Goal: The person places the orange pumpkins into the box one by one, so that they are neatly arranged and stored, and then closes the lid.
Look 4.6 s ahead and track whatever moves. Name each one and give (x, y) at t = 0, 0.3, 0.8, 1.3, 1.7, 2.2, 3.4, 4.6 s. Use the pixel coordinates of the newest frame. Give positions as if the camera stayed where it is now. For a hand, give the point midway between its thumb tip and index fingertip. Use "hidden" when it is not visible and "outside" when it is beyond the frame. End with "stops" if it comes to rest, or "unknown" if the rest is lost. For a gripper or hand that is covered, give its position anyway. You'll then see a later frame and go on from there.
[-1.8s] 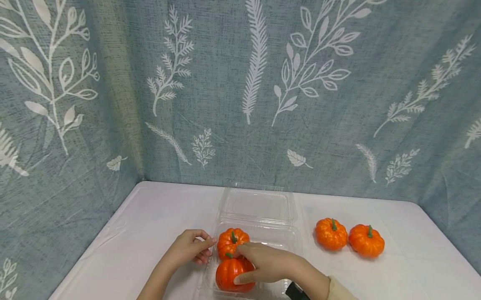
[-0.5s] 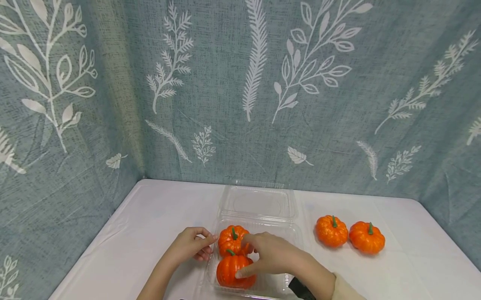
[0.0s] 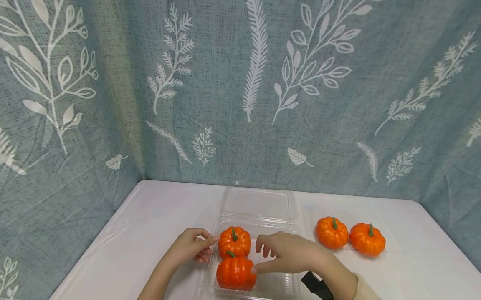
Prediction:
right hand: (246, 260) (252, 258) (267, 252) (287, 249) (298, 247) (308, 244) (323, 219) (317, 219)

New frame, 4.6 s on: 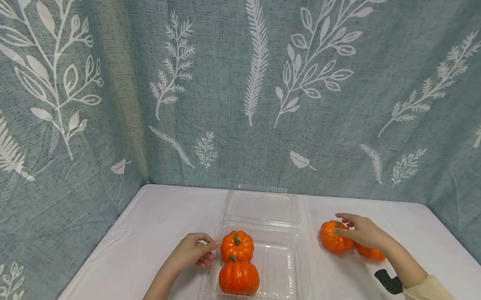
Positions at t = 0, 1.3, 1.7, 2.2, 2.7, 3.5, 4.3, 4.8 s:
right hand: (321, 223) (319, 225) (319, 224) (317, 224) (313, 224) (315, 230) (319, 230) (310, 227)

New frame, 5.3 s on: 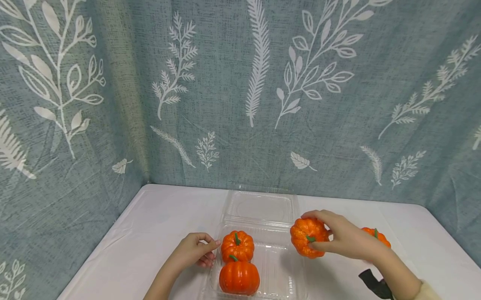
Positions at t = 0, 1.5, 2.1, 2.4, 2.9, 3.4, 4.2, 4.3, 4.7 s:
orange toy pumpkin: (310, 238) (283, 244) (276, 247) stops
right hand: (293, 230) (269, 238) (262, 243) (259, 245) (259, 243) (262, 239) (275, 244) (279, 245) (282, 246)

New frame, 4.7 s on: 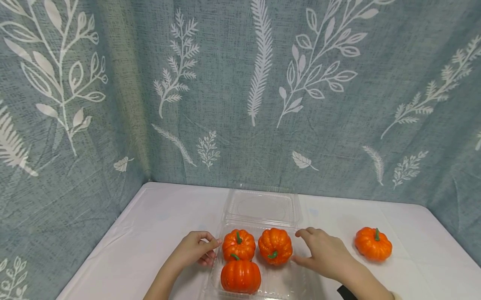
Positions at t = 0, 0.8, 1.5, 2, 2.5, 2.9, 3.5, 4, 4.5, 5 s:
right hand: (283, 246) (294, 248) (308, 251) (321, 250) (332, 250) (338, 247) (348, 239) (352, 234) stops

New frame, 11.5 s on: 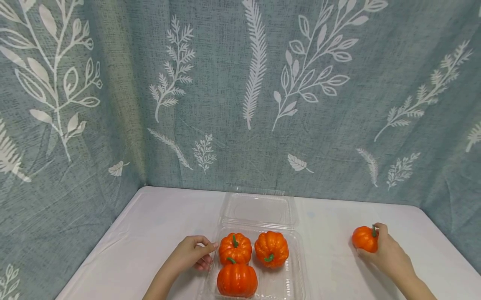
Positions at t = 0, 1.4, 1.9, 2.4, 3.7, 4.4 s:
orange toy pumpkin: (368, 241) hidden (368, 258) (368, 259) (334, 261) (311, 268)

